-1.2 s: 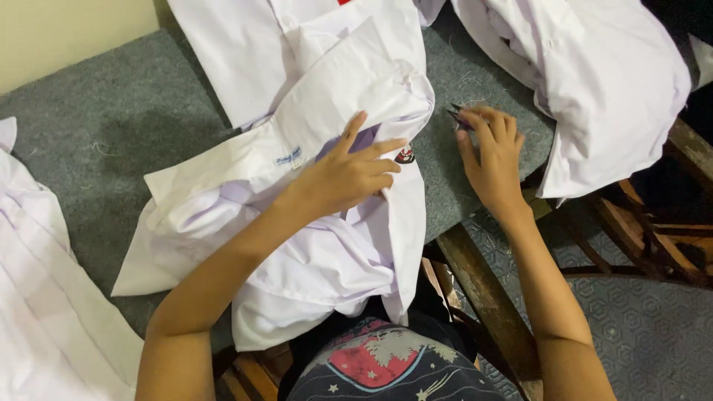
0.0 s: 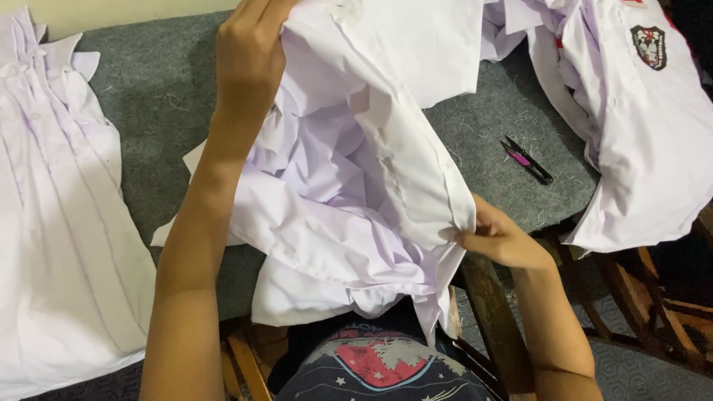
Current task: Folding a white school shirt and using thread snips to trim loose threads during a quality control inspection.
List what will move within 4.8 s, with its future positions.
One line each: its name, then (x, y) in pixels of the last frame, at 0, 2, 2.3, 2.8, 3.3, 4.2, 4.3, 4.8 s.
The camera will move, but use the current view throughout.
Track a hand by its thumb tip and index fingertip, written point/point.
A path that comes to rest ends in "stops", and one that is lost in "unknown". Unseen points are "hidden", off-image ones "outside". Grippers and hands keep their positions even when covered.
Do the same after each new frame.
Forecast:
white school shirt: (345, 178) (352, 170) (354, 175) (347, 174) (313, 181) (367, 178) (360, 184) (358, 190)
left hand: (268, 17)/outside outside (280, 68)/(297, 47) (198, 144)/(178, 158) (198, 156)/(205, 163) (269, 298)/(257, 290) (270, 295)/(274, 275) (245, 157)/(253, 153)
right hand: (450, 240)/(433, 198) (450, 121)/(446, 110) (477, 123)/(469, 116) (485, 109)/(475, 118) (368, 263)/(360, 216) (498, 96)/(488, 112) (459, 123)/(459, 141) (420, 187)/(407, 157)

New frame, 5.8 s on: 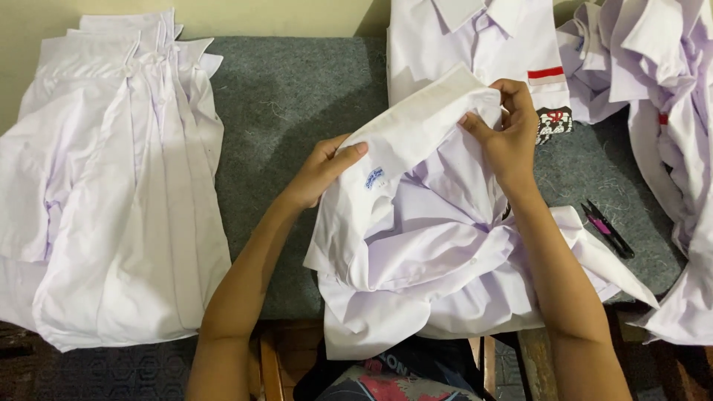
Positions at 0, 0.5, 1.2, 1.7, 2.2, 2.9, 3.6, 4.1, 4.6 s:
black and pink thread snips: (607, 228) (607, 228) (607, 228) (607, 228) (607, 228) (607, 228) (610, 224) (579, 195) (520, 191)
left hand: (368, 145)/(377, 149) (313, 119)/(319, 129) (313, 116)/(308, 131) (418, 171)/(428, 169) (437, 186)/(459, 130) (461, 190)/(480, 160) (474, 172)/(476, 162) (478, 172)/(469, 168) (485, 176)/(481, 173)
right hand: (461, 113)/(491, 89) (395, 237)/(389, 233) (491, 214)/(493, 169) (539, 144)/(535, 136) (541, 149)/(534, 143) (538, 171)/(540, 153) (589, 228)/(611, 223) (555, 201)/(568, 175) (514, 199)/(516, 183)

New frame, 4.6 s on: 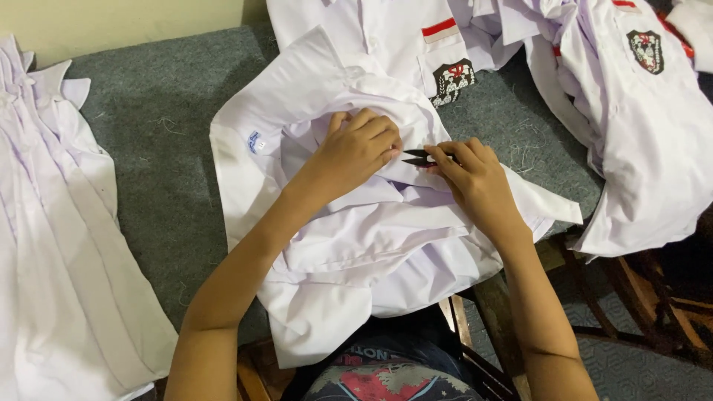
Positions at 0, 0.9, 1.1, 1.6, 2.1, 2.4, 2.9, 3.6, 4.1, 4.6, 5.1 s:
black and pink thread snips: (429, 158) (428, 152) (426, 153) (425, 148) (396, 139) (394, 139) (390, 140) (399, 140) (482, 113) (515, 112) (495, 139)
left hand: (396, 149)/(393, 147) (394, 146)/(393, 145) (395, 146)/(392, 145) (388, 137)/(387, 137) (374, 122)/(374, 121) (374, 120)/(374, 120) (373, 121)/(374, 123) (365, 114)/(359, 119) (387, 125)/(383, 127) (443, 108)/(496, 86) (332, 121)/(363, 118)
right hand: (429, 166)/(427, 149) (427, 157)/(425, 146) (428, 157)/(425, 147) (424, 154)/(423, 141) (404, 144)/(402, 128) (400, 145)/(398, 129) (398, 145)/(397, 132) (414, 143)/(406, 127) (480, 119)/(479, 101) (508, 120)/(505, 108) (483, 126)/(467, 119)

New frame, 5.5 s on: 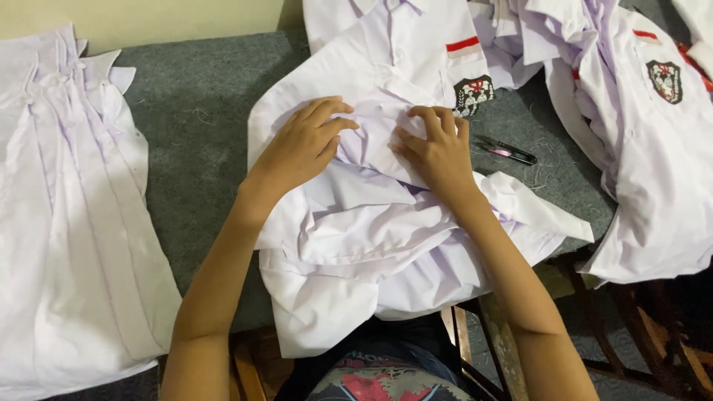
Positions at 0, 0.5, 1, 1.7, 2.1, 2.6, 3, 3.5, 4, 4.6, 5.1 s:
white school shirt: (384, 206) (389, 203) (384, 207) (375, 209) (367, 191) (382, 202) (383, 200) (375, 195) stops
left hand: (335, 137)/(350, 130) (288, 184)/(306, 178) (245, 231)/(289, 229) (295, 208)/(298, 214) (283, 89)/(270, 105) (310, 131)/(300, 122) (313, 134)/(311, 154) (317, 145)/(304, 163) (312, 137)/(297, 162) (313, 146)/(294, 165) (314, 143)/(297, 161)
right hand: (395, 147)/(401, 134) (460, 130)/(459, 125) (445, 121)/(443, 109) (370, 79)/(385, 84) (359, 35)/(361, 35) (337, 124)/(345, 118) (337, 133)/(339, 126) (337, 142)/(338, 140) (337, 130)/(332, 125) (326, 130)/(328, 126) (319, 131)/(323, 124)

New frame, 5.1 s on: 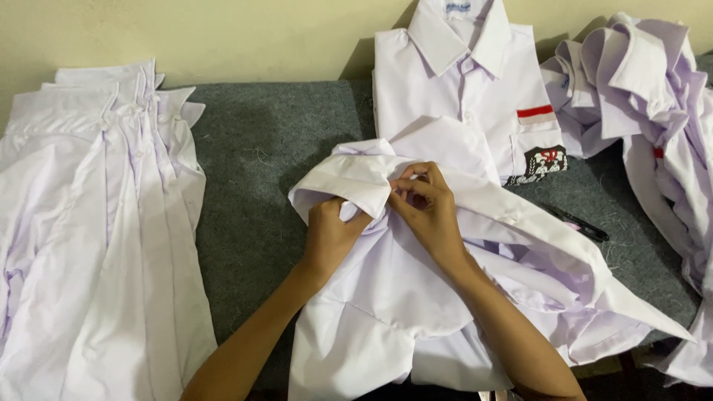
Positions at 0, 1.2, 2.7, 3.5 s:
left hand: (374, 202)/(354, 218) (333, 213)/(356, 197) (364, 200)/(362, 212) (364, 204)/(368, 207)
right hand: (383, 192)/(388, 185) (397, 193)/(400, 190) (370, 212)/(370, 197) (373, 206)/(374, 201)

